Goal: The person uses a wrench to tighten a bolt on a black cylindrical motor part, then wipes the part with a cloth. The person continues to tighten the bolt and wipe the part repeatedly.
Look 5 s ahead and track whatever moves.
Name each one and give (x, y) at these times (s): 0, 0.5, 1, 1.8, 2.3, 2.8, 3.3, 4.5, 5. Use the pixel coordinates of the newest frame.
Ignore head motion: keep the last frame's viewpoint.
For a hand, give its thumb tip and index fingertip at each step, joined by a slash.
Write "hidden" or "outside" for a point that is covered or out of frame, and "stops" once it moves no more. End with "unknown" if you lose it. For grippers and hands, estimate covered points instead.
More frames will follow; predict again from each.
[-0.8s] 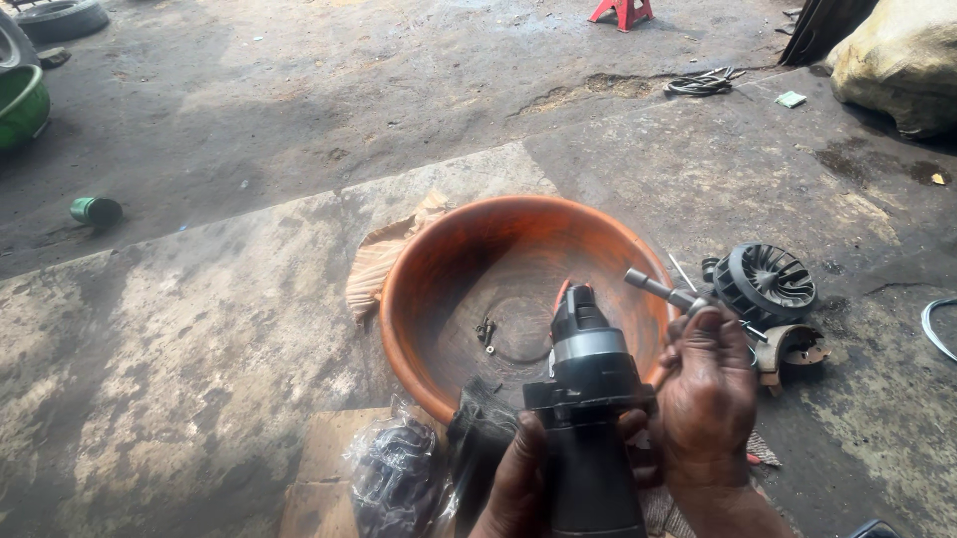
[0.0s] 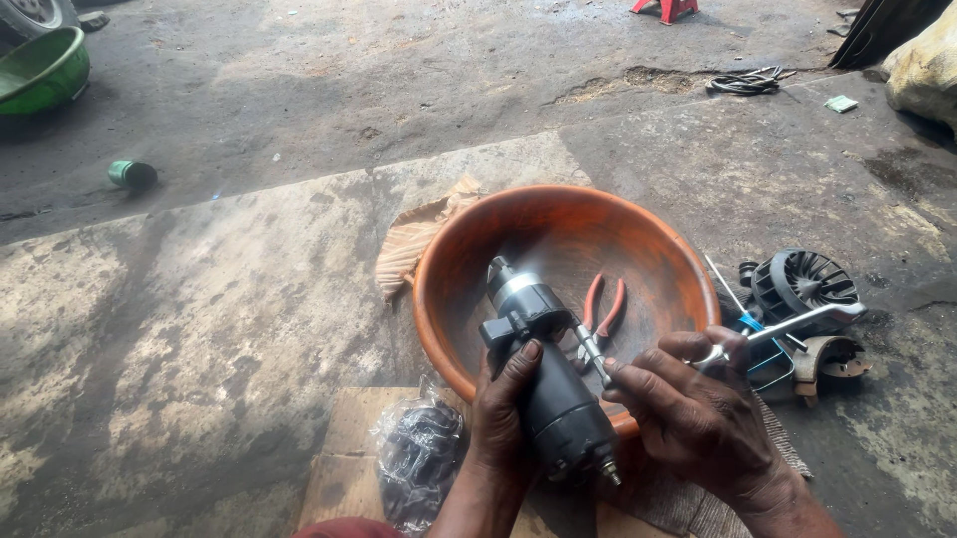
black cylindrical starter motor: (550, 374) (552, 371) (547, 368) (553, 375) (576, 400) (566, 395) (577, 407) (606, 436) (606, 433)
metal socket wrench: (718, 353) (679, 400) (701, 372) (696, 382) (821, 388) (789, 457) (675, 485) stops
left hand: (531, 346)/(530, 317) (539, 351)/(560, 320) (541, 332)/(519, 316) (553, 349)/(532, 315) (546, 332)/(595, 350) (527, 318)/(582, 324) (547, 387)/(601, 393) (574, 395)/(633, 407) (569, 402)/(632, 399)
right hand: (610, 397)/(604, 373) (601, 399)/(600, 354) (577, 403)/(575, 354) (584, 406)/(587, 360) (668, 388)/(671, 379) (637, 529)/(635, 529) (651, 348)/(617, 352) (660, 354)/(629, 320) (656, 355)/(636, 310)

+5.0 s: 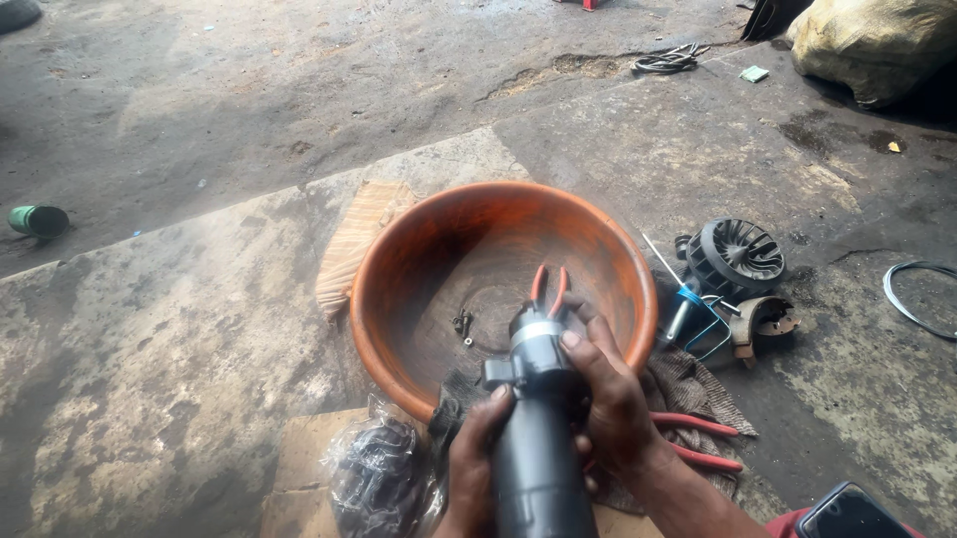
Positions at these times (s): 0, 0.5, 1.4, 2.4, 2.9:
black cylindrical starter motor: (538, 426) (564, 415) (543, 415) (519, 338) hidden
dark wiping cloth: (453, 409) (453, 409) (453, 409) (453, 409) (533, 341)
left hand: (496, 401)/(564, 387) (517, 428)/(557, 378) (501, 392)/(545, 368) (469, 326)/(472, 311) (471, 315)/(509, 310)
right hand: (574, 342)/(560, 298) (610, 375)/(605, 272) (580, 333)/(559, 294) (533, 356)/(545, 321) (587, 309)/(561, 305)

